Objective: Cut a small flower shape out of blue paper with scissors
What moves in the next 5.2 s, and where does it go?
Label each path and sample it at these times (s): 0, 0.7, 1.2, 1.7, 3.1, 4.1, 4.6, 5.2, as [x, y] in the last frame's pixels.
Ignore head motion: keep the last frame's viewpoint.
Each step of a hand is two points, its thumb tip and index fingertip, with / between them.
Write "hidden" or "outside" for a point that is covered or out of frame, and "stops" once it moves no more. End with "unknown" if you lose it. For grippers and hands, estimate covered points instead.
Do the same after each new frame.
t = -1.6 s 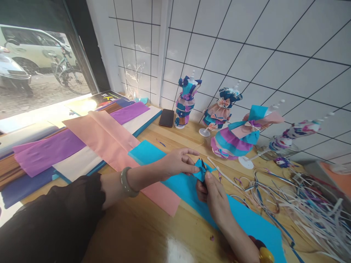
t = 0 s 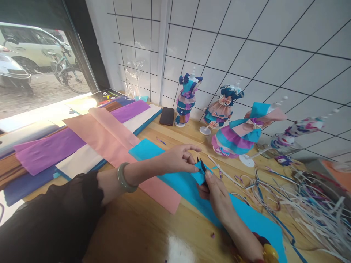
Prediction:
small blue paper flower piece: [199, 172] [197, 173] [195, 172] [193, 170] [195, 161] [195, 165] stops
left hand: [201, 172]/[202, 153] [198, 171]/[202, 149] [198, 171]/[202, 149] [197, 168]/[201, 146] [198, 163]/[199, 143] [197, 167]/[201, 145] stops
right hand: [205, 171]/[210, 187] [204, 170]/[207, 189] [204, 171]/[206, 191] [203, 171]/[203, 188] [205, 169]/[198, 178] [205, 171]/[197, 181] stops

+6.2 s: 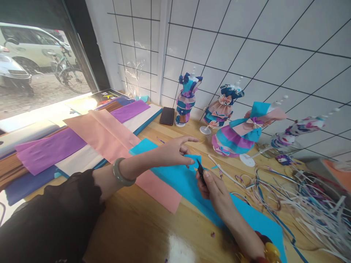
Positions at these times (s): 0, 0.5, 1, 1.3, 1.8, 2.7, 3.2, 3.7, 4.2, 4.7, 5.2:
left hand: [196, 163]/[200, 142] [196, 161]/[199, 141] [195, 161]/[198, 139] [198, 157]/[196, 136] [199, 161]/[197, 141] [200, 166]/[200, 142] [200, 165]/[199, 143] [199, 161]/[199, 141] [199, 160]/[200, 140] [198, 161]/[198, 138] [198, 160]/[196, 135]
right hand: [204, 171]/[197, 180] [203, 171]/[196, 181] [202, 172]/[195, 182] [205, 169]/[197, 178] [206, 168]/[198, 176] [206, 168]/[201, 183] [205, 168]/[194, 173] [205, 168]/[196, 175] stops

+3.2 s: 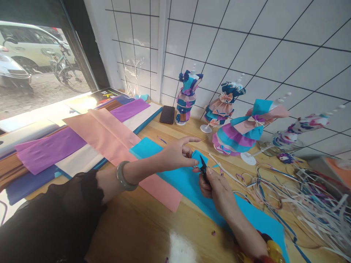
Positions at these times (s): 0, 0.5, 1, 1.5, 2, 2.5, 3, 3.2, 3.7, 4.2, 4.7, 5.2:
left hand: [201, 164]/[200, 141] [200, 160]/[200, 140] [200, 159]/[201, 138] [199, 160]/[198, 137] [199, 159]/[197, 134] [201, 154]/[197, 133] [199, 161]/[199, 136] [199, 160]/[198, 136] [199, 161]/[199, 137] [198, 161]/[199, 137] [199, 162]/[201, 139] [201, 165]/[199, 141]
right hand: [206, 167]/[195, 172] [206, 167]/[196, 174] [205, 168]/[196, 175] [205, 168]/[195, 174] [204, 169]/[194, 175] [204, 169]/[194, 174] [205, 168]/[196, 173] [205, 168]/[196, 173] [205, 168]/[196, 173] [205, 167]/[205, 185] [203, 169]/[206, 185] [203, 168]/[207, 180]

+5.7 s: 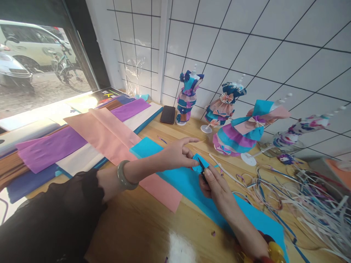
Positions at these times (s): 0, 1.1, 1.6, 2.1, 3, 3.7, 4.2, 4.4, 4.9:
right hand: [204, 168]/[207, 181] [205, 167]/[199, 157] [205, 167]/[202, 155] [205, 167]/[201, 155] [208, 165]/[209, 187] stops

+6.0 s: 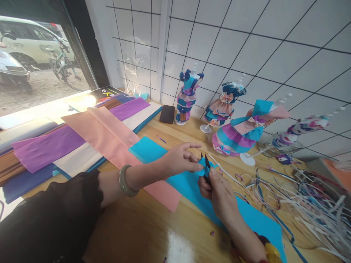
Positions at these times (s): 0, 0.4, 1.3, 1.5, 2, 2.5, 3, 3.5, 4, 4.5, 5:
left hand: [206, 169]/[202, 147] [208, 170]/[202, 148] [207, 170]/[203, 147] [206, 171]/[204, 146] [205, 171]/[204, 147] [205, 172]/[204, 147] [203, 171]/[203, 143] stops

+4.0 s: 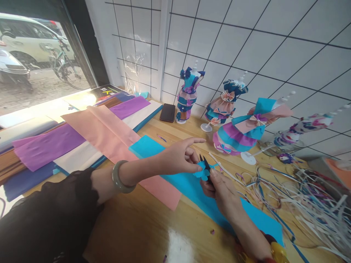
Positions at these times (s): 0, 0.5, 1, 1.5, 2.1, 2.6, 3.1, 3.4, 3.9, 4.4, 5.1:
small blue paper flower piece: [203, 171] [202, 171] [201, 172] [201, 170] [201, 167] [200, 170] [199, 170] [198, 170] stops
left hand: [204, 171]/[205, 141] [202, 172]/[205, 139] [201, 172]/[204, 140] [202, 169]/[204, 138] [204, 166]/[202, 138] [203, 168]/[203, 140] [202, 169]/[204, 141] [201, 169]/[204, 140] [200, 168]/[203, 139] stops

